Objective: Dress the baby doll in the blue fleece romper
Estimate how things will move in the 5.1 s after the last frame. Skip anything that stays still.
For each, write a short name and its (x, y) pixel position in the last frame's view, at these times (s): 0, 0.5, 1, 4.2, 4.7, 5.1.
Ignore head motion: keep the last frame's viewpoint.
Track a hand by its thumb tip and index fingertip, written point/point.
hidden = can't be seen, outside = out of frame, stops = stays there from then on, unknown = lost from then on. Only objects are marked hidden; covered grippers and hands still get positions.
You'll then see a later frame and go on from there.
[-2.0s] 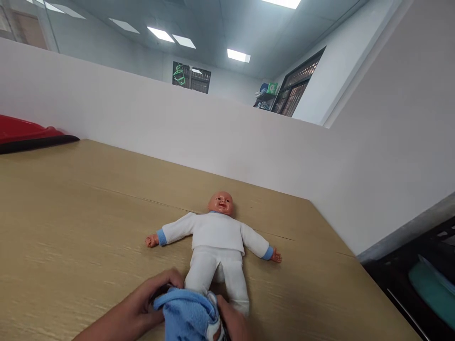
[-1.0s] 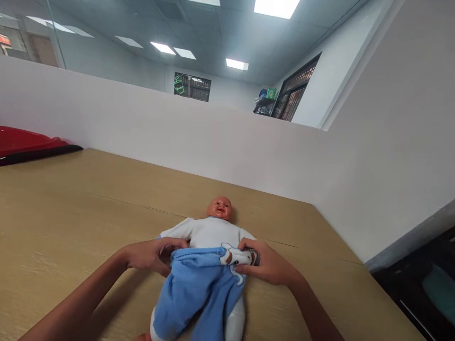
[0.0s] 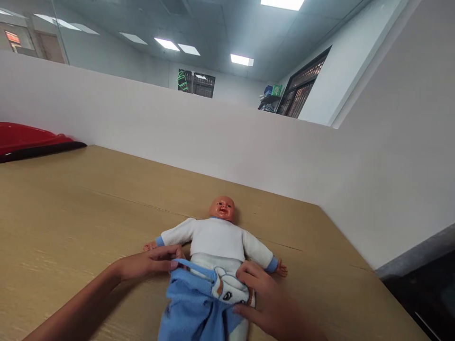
baby doll in white outfit: (218, 246) (218, 246) (218, 246) (218, 246) (216, 234) (213, 233)
blue fleece romper: (201, 303) (204, 311) (205, 310) (217, 337) (219, 328) (221, 321)
left hand: (181, 267)/(176, 269) (208, 302)/(216, 268) (195, 297)/(207, 254) outside/(223, 328) outside/(225, 311) (203, 339)/(220, 310)
right hand: (235, 312)/(234, 293) (213, 299)/(217, 276) (237, 306)/(231, 308) unknown

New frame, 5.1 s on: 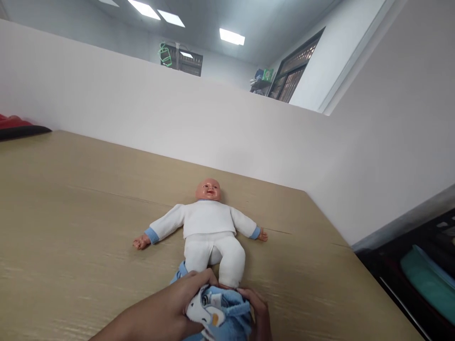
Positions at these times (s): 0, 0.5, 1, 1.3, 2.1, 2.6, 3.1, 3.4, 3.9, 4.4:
blue fleece romper: (220, 313) (220, 301) (221, 297) (222, 298) (221, 295) (224, 298) (232, 277) (209, 269) (209, 255) (207, 245)
left hand: (202, 333)/(218, 303) (220, 299)/(226, 290) (223, 290)/(232, 282) (224, 294)/(234, 278) (232, 300)/(238, 290) (225, 298)/(225, 286) (226, 285)/(224, 252) (206, 244)/(201, 236) (200, 238)/(199, 219) (190, 222)/(192, 218)

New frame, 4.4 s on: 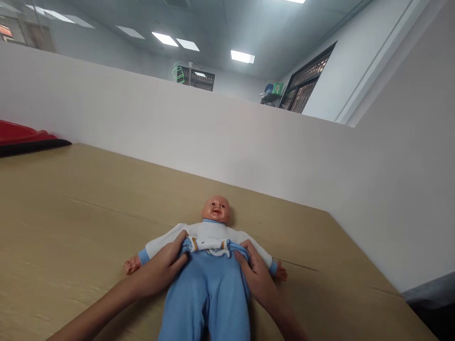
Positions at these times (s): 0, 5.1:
baby doll in white outfit: (211, 245) (221, 262)
blue fleece romper: (210, 286) (227, 303)
left hand: (190, 252)/(194, 246) (186, 273)/(195, 257)

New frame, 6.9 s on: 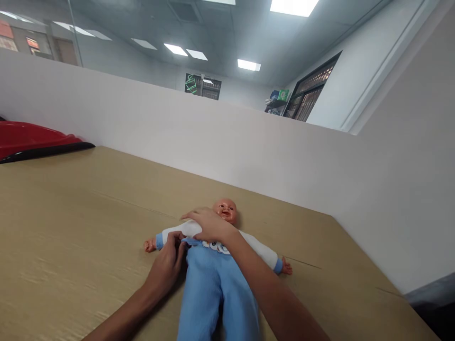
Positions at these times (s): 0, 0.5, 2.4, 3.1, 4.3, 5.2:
blue fleece romper: (217, 277) (215, 272) (209, 281) (218, 288) stops
left hand: (185, 242)/(184, 242) (182, 238)/(183, 236) (211, 219)/(207, 226) (245, 261)/(244, 251) (252, 254)/(251, 248) (243, 250)/(246, 248)
right hand: (194, 236)/(181, 220) (199, 217)/(187, 215) (207, 227)/(211, 228) (277, 295)/(273, 272) (253, 258)/(252, 247) (258, 254)/(260, 255)

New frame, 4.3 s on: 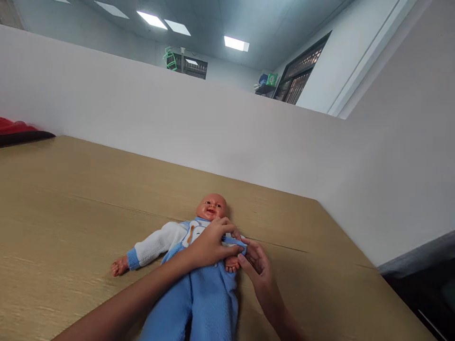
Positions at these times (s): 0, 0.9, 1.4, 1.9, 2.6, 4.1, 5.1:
baby doll in white outfit: (205, 248) (205, 250) (206, 251) (205, 254) (205, 253) (188, 246) (191, 226)
blue fleece romper: (199, 292) (202, 291) (203, 293) (198, 296) (199, 296) (164, 293) (145, 273)
left hand: (240, 249)/(239, 243) (231, 244)/(234, 242) (234, 238)/(235, 237) (226, 230)/(228, 230) (218, 231)/(226, 232) (231, 207)/(234, 198) (202, 171)/(203, 180)
right hand: (240, 254)/(240, 242) (246, 248)/(249, 247) (243, 246)/(243, 243) (231, 234)/(229, 233) (246, 263)/(240, 241) (195, 247)/(206, 262) (184, 277)/(193, 256)

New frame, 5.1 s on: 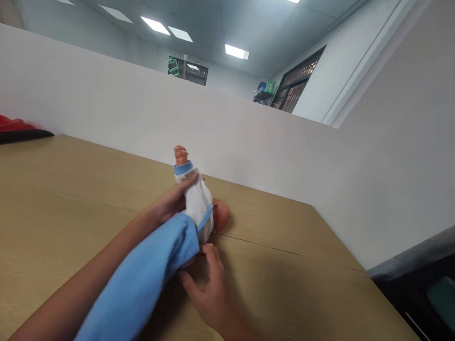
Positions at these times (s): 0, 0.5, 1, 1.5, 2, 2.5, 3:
baby doll in white outfit: (191, 227) (188, 228) (184, 222) (180, 224) (185, 228) (190, 229) (188, 227)
blue fleece romper: (146, 273) (142, 264) (154, 268) (137, 263) (141, 269) (149, 269) (147, 271)
left hand: (202, 174)/(203, 183) (191, 174)/(195, 180) (190, 176)/(192, 184) (182, 173)/(185, 180) (188, 178)/(191, 184) (194, 181)/(198, 188) (191, 180)/(195, 186)
right hand: (183, 277)/(192, 257) (177, 263)/(183, 260) (192, 240)/(195, 243) (178, 280)/(188, 259) (180, 279)/(189, 265) (185, 283)/(190, 283) (198, 273)/(184, 265)

